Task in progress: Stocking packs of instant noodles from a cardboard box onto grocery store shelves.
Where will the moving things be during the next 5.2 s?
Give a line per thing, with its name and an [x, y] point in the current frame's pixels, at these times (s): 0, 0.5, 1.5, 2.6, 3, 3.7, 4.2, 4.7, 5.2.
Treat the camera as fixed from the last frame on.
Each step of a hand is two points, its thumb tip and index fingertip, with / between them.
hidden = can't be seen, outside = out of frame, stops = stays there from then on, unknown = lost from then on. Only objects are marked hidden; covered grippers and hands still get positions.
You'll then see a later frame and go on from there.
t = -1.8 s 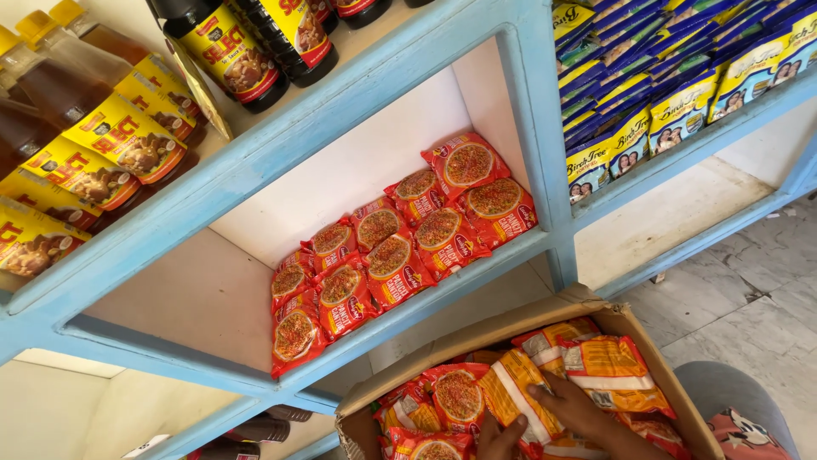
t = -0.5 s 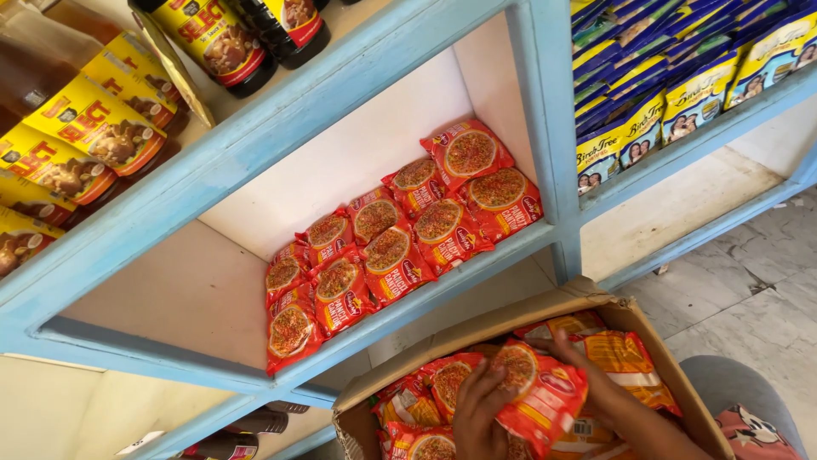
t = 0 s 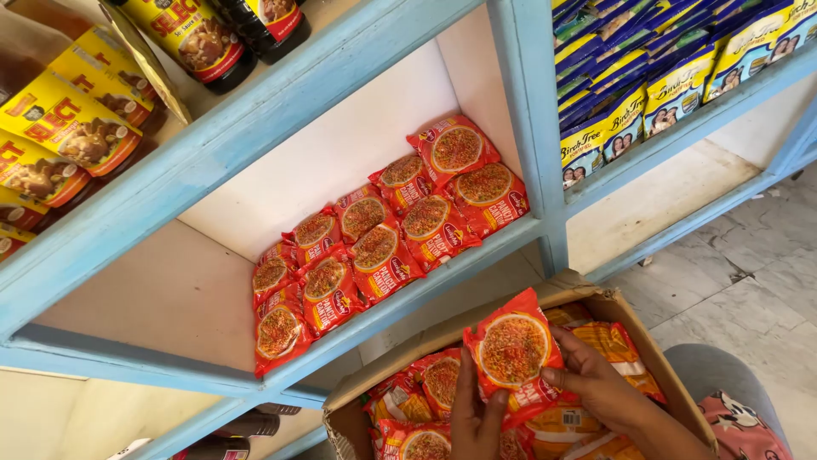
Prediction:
red instant noodle pack: [516, 358] [408, 242] [472, 179] [463, 183] [486, 217] stops
red instant noodle pack: [440, 381] [440, 381] [440, 381] [440, 381] [438, 357] [438, 359] [477, 372] [484, 366] [489, 374]
left hand: [501, 394]/[466, 349] [393, 268]/[352, 244] [453, 221]/[429, 200] [488, 359]/[480, 340] [482, 387]/[464, 356] [474, 390]/[452, 353] [468, 396]/[448, 357] [495, 397]/[458, 355] [489, 386]/[475, 361]
right hand: [541, 371]/[530, 329] [474, 263]/[481, 221] [462, 274]/[461, 227] [460, 274]/[456, 231] [482, 294]/[477, 260] [500, 390]/[488, 367] [507, 363]/[499, 350] [505, 357]/[510, 346] [499, 376]/[498, 349]

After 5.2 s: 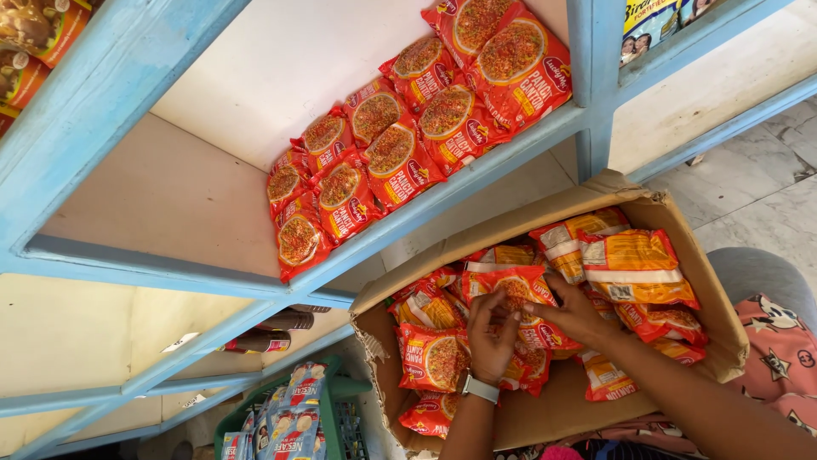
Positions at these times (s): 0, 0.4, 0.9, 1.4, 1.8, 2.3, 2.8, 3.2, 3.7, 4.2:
red instant noodle pack: [517, 302] [526, 330] [518, 338] [517, 327] [515, 317] [503, 298] [498, 298] [499, 297] [483, 263] [419, 176]
left hand: [516, 314]/[502, 289] [486, 296]/[485, 285] [486, 292]/[494, 292] [509, 310]/[504, 280] [516, 313]/[512, 287] [508, 307]/[495, 279] [511, 314]/[493, 281] [496, 302]/[474, 271] [500, 300]/[463, 256] [443, 218]/[396, 183]
right hand: [528, 305]/[529, 279] [530, 307]/[530, 293] [535, 297]/[530, 304] [558, 285]/[542, 289] [568, 281]/[548, 282] [538, 322]/[532, 306] [535, 327]/[538, 316] [536, 346]/[532, 328] [531, 302]/[526, 262] [485, 135]/[477, 94]

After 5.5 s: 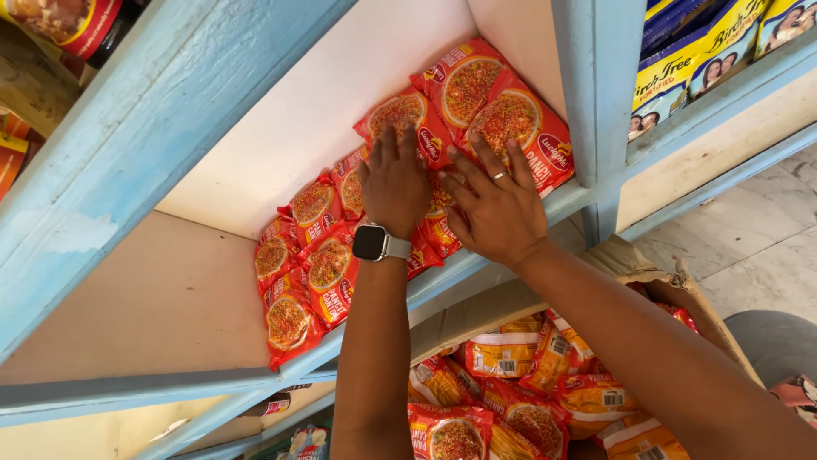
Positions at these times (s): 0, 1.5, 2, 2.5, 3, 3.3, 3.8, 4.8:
red instant noodle pack: [402, 125] [379, 167] stops
red instant noodle pack: [555, 355] [555, 355] [555, 355] [531, 347] [539, 373] [540, 393] [524, 395] [517, 350]
left hand: [422, 162]/[400, 121] [446, 407]/[458, 381] [517, 413]/[509, 384] [502, 397]/[499, 390] outside [492, 386]/[479, 367] [480, 379]/[489, 370] [516, 398]/[506, 374]
right hand: [450, 207]/[446, 176] [449, 231]/[437, 194] [519, 402]/[506, 387] [541, 377]/[539, 362] [555, 357]/[543, 354] [551, 370]/[532, 367] [537, 406]/[524, 374] [548, 396]/[540, 364]

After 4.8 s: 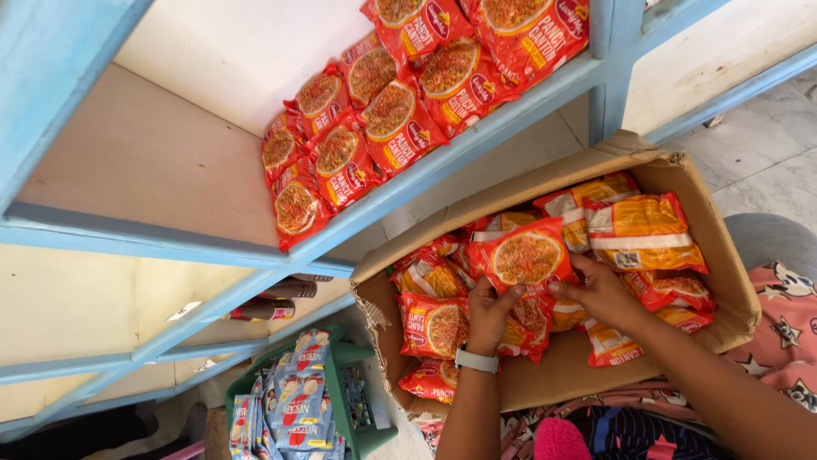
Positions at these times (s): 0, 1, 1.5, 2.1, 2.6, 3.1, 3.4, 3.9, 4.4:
red instant noodle pack: [525, 259] [453, 87] [441, 87] [447, 64] [452, 69] [450, 63] [446, 55] [433, 75] [433, 92]
red instant noodle pack: [498, 229] [498, 229] [498, 229] [498, 229] [498, 229] [498, 229] [498, 229] [498, 229] [488, 260]
left hand: [521, 286]/[514, 267] [435, 121]/[393, 101] [431, 122]/[413, 106] [434, 106]/[402, 85] [449, 69]/[430, 43] [445, 82]/[423, 53] [450, 97]/[426, 60] [498, 286]/[501, 269] [486, 280]/[476, 257]
right hand: [551, 287]/[546, 263] [480, 109]/[485, 76] [430, 116]/[441, 70] [451, 120]/[450, 87] [454, 114]/[456, 94] [462, 104]/[462, 87] [461, 98]/[463, 80] [462, 111]/[474, 67] [515, 284]/[513, 269]

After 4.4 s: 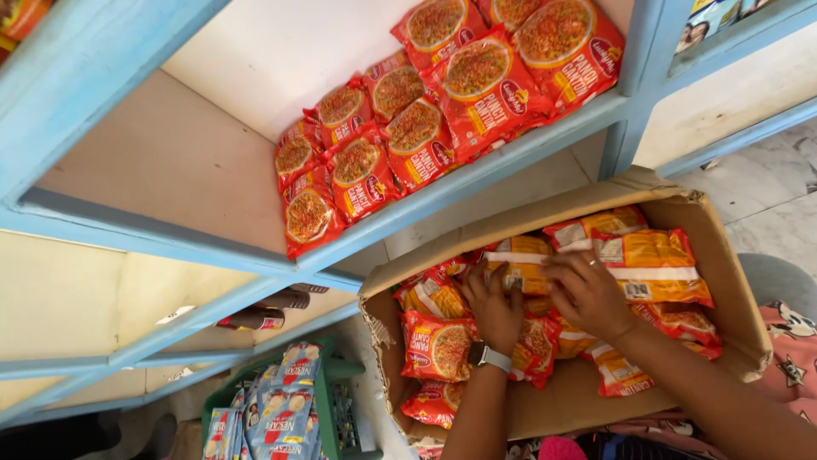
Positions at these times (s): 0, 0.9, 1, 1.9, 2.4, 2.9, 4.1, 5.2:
red instant noodle pack: [520, 264] [528, 256] [528, 256] [530, 269] [533, 272] [544, 314] [524, 305] [505, 258]
left hand: [514, 287]/[502, 264] [522, 284]/[510, 263] [523, 284]/[512, 264] [557, 338]/[539, 313] [547, 319]/[532, 320] [512, 298]/[493, 282] [483, 295]/[492, 299] [513, 298]/[491, 266]
right hand: [549, 286]/[544, 272] [554, 304]/[548, 287] [554, 306]/[551, 290] [547, 280]/[551, 295] [549, 303]/[550, 301] [554, 300]/[543, 284] [552, 314]/[530, 288] [537, 276]/[526, 243]

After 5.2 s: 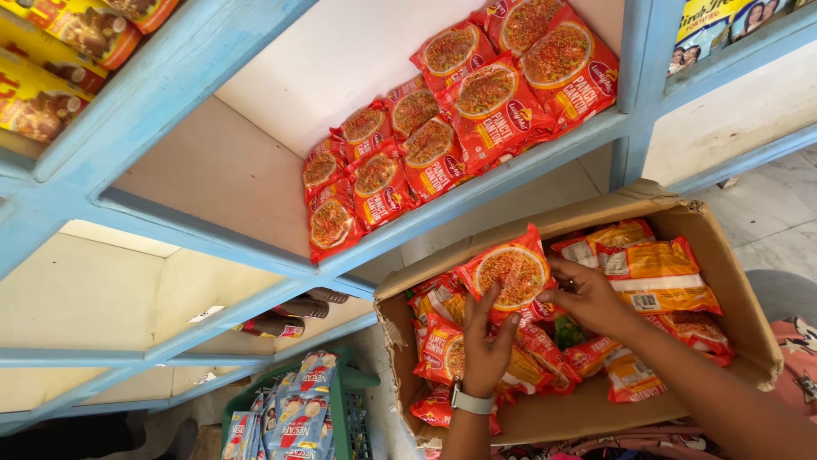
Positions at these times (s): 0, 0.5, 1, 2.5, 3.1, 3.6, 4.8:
red instant noodle pack: [511, 279] [448, 234] [403, 153] [403, 104] [390, 111] stops
red instant noodle pack: [530, 288] [530, 288] [530, 288] [530, 288] [530, 288] [530, 288] [539, 306]
left hand: [516, 318]/[496, 286] [455, 275]/[427, 234] [410, 187]/[375, 148] [419, 99]/[401, 88] [467, 250]/[460, 233] [523, 323]/[506, 294] [526, 325]/[510, 327]
right hand: [541, 299]/[533, 266] [491, 260]/[486, 214] [476, 147]/[476, 113] [466, 165]/[461, 135] [462, 170]/[459, 139] [475, 207]/[475, 166] [562, 312]/[558, 301]

